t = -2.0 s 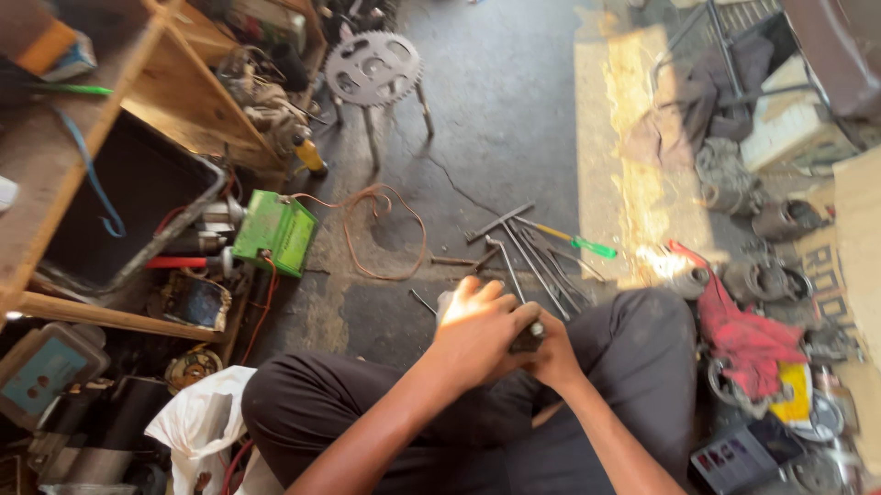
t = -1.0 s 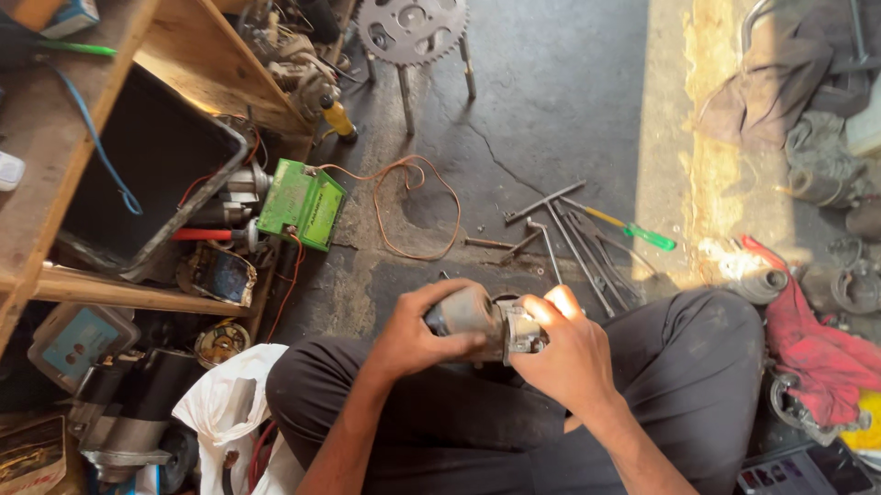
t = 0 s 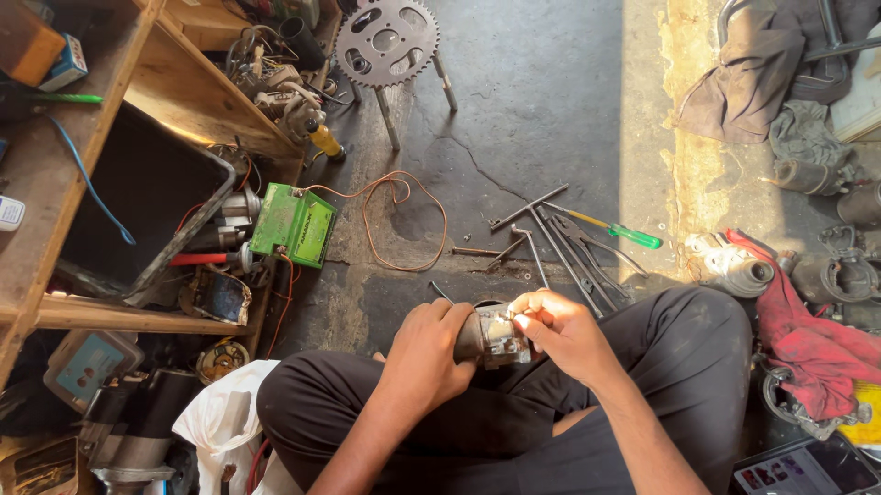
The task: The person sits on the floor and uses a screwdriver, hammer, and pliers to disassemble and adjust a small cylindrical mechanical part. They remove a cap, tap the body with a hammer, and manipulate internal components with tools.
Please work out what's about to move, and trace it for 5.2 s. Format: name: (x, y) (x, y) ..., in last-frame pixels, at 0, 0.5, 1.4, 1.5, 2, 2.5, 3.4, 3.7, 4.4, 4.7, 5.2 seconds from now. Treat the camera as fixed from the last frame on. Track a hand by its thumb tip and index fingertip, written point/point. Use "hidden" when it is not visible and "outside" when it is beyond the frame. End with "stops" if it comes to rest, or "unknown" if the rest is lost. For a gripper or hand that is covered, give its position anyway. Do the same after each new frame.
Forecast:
cylindrical metal starter motor: (487, 336) (479, 340) (482, 338) (482, 338) (481, 338) (484, 337) (491, 335) (493, 332) (504, 326) (503, 326) (494, 329)
long T-handle socket wrench: (582, 265) (582, 265) (582, 265) (582, 265) (582, 265) (582, 265) (582, 265) (582, 265) (580, 244) (581, 220) (771, 227)
left hand: (471, 355)/(471, 310) (473, 370)/(474, 315) (482, 373)/(473, 322) (489, 379)/(472, 319) (495, 378)/(471, 320) (497, 372)/(473, 318) (503, 363)/(477, 326) (505, 357)/(483, 315) (517, 349)/(511, 296) (516, 351)/(514, 296) (504, 360)/(479, 305)
right hand: (520, 322)/(512, 316) (506, 321)/(497, 321) (507, 322)/(498, 317) (508, 321)/(499, 317) (510, 319)/(504, 312) (511, 319)/(507, 314) (513, 318)/(511, 315) (516, 314)/(515, 311) (601, 281)/(604, 274) (602, 244)/(610, 225) (783, 239)/(773, 228)

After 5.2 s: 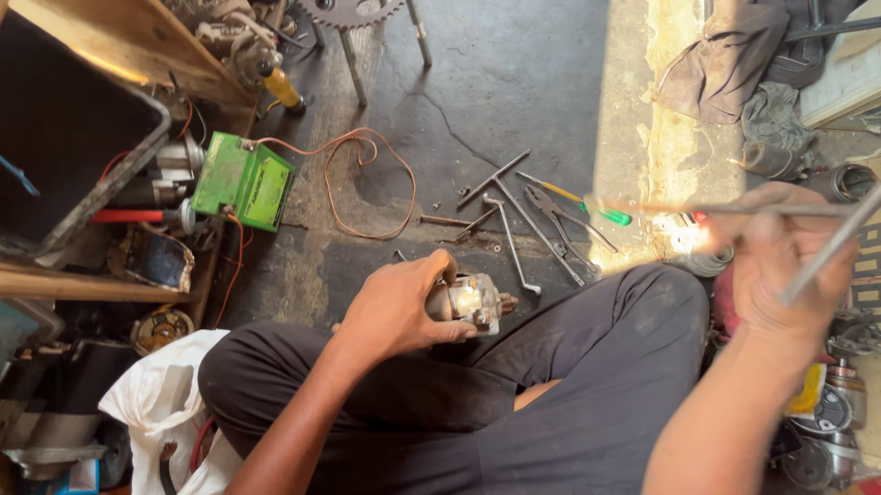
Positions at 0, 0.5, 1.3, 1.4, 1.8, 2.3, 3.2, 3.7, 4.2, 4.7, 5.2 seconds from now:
long T-handle socket wrench: (743, 209) (619, 265) (565, 276) (563, 276) (562, 278) (564, 285) (570, 275) (578, 268) (575, 259) (572, 253) (566, 245)
left hand: (469, 334)/(447, 277) (468, 347)/(441, 284) (467, 350)/(437, 294) (468, 348)/(436, 294) (469, 356)/(426, 297) (469, 345)/(428, 300) (474, 345)/(432, 297) (475, 339)/(434, 293) (472, 333)/(433, 289) (473, 333)/(473, 273) (478, 323)/(461, 277)
right hand: (756, 222)/(745, 210) (708, 246)/(676, 252) (636, 258)/(617, 253) (632, 260)/(613, 253) (628, 265)/(609, 257) (624, 272)/(606, 273) (622, 254)/(620, 250) (619, 256)/(609, 254) (608, 258)/(602, 247) (609, 244)/(670, 217) (614, 227)/(676, 209)

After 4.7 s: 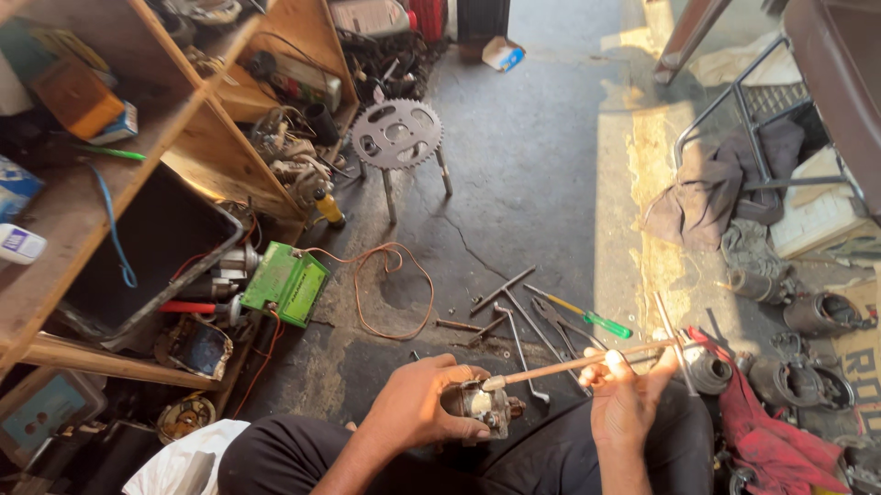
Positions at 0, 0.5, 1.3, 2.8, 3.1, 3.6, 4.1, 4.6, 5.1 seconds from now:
long T-handle socket wrench: (578, 363) (573, 355) (586, 368) (618, 378) (591, 399) (580, 399) (577, 402) (575, 402) (565, 399)
left hand: (482, 437)/(484, 377) (488, 429)/(472, 380) (491, 426)/(466, 382) (478, 435)/(460, 383) (479, 434)/(456, 385) (449, 431)/(448, 378) (449, 436)/(452, 373) (446, 431)/(456, 378) (456, 436)/(458, 378)
right hand: (612, 356)/(667, 333) (617, 340)/(673, 325) (679, 335)/(664, 357) (731, 362)/(707, 358) (716, 385)/(691, 370) (696, 383)/(673, 369) (701, 385)/(676, 372) (698, 383)/(674, 370) (670, 382)/(649, 368)

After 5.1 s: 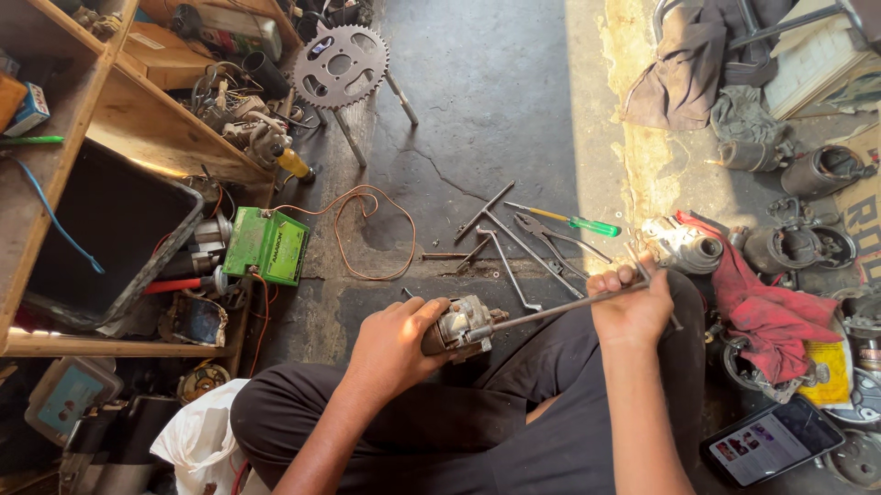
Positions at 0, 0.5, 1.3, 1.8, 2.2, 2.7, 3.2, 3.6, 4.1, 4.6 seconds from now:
left hand: (453, 357)/(446, 304) (450, 353)/(443, 306) (466, 352)/(439, 308) (465, 349)/(443, 302) (472, 351)/(444, 309) (464, 354)/(472, 284) (477, 350)/(469, 298) (476, 350)/(470, 297) stops
right hand: (667, 272)/(643, 262) (665, 276)/(645, 264) (636, 283)/(621, 267) (622, 277)/(617, 276) (622, 277)/(623, 276) (621, 284)/(615, 282) (614, 289)/(606, 277) (611, 292)/(607, 275) (608, 293)/(603, 278) (607, 293)/(608, 272)

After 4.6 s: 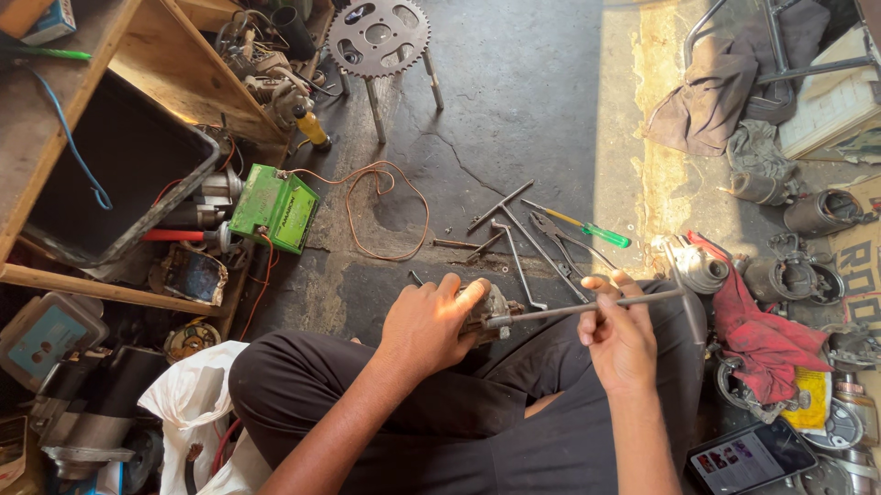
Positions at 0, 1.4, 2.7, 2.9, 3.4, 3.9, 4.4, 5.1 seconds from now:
long T-handle socket wrench: (584, 307) (590, 299) (600, 302) (606, 299) (601, 297) (600, 298) (597, 306) (590, 311)
left hand: (476, 336)/(483, 285) (500, 336)/(488, 288) (486, 334)/(469, 297) (484, 334)/(469, 298) (488, 332)/(471, 292) (485, 324)/(468, 293) (475, 321)/(466, 297) (477, 331)/(465, 284)
right hand: (613, 301)/(616, 280) (635, 292)/(638, 281) (694, 267)/(681, 267) (714, 262)/(692, 271) (730, 255)/(689, 266) (696, 248)/(674, 274) (680, 260)/(673, 296) (674, 348)/(682, 305)

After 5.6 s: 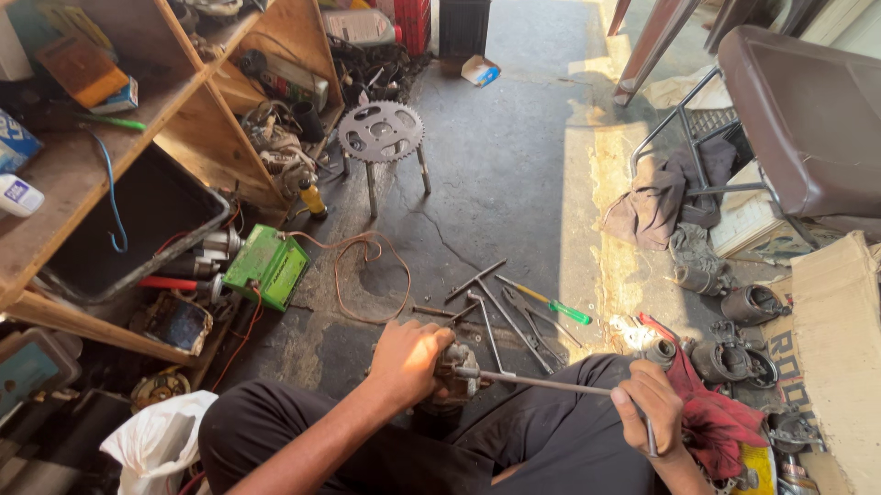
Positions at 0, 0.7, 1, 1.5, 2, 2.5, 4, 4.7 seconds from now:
long T-handle socket wrench: (557, 385) (558, 384) (607, 402) (575, 358) (580, 358) (565, 360) (559, 354) (552, 354)
left hand: (441, 393)/(448, 343) (447, 396)/(447, 349) (452, 398)/(449, 352) (448, 406)/(452, 358) (454, 402)/(462, 348) (448, 400)/(457, 359) (442, 379)/(456, 343) (452, 398)/(449, 358)
right hand: (618, 386)/(623, 390) (627, 378)/(634, 383) (728, 378)/(690, 404) (688, 333)/(652, 362) (694, 329)/(656, 358) (686, 351)/(657, 327) (643, 321)/(620, 308) (635, 327)/(628, 322)

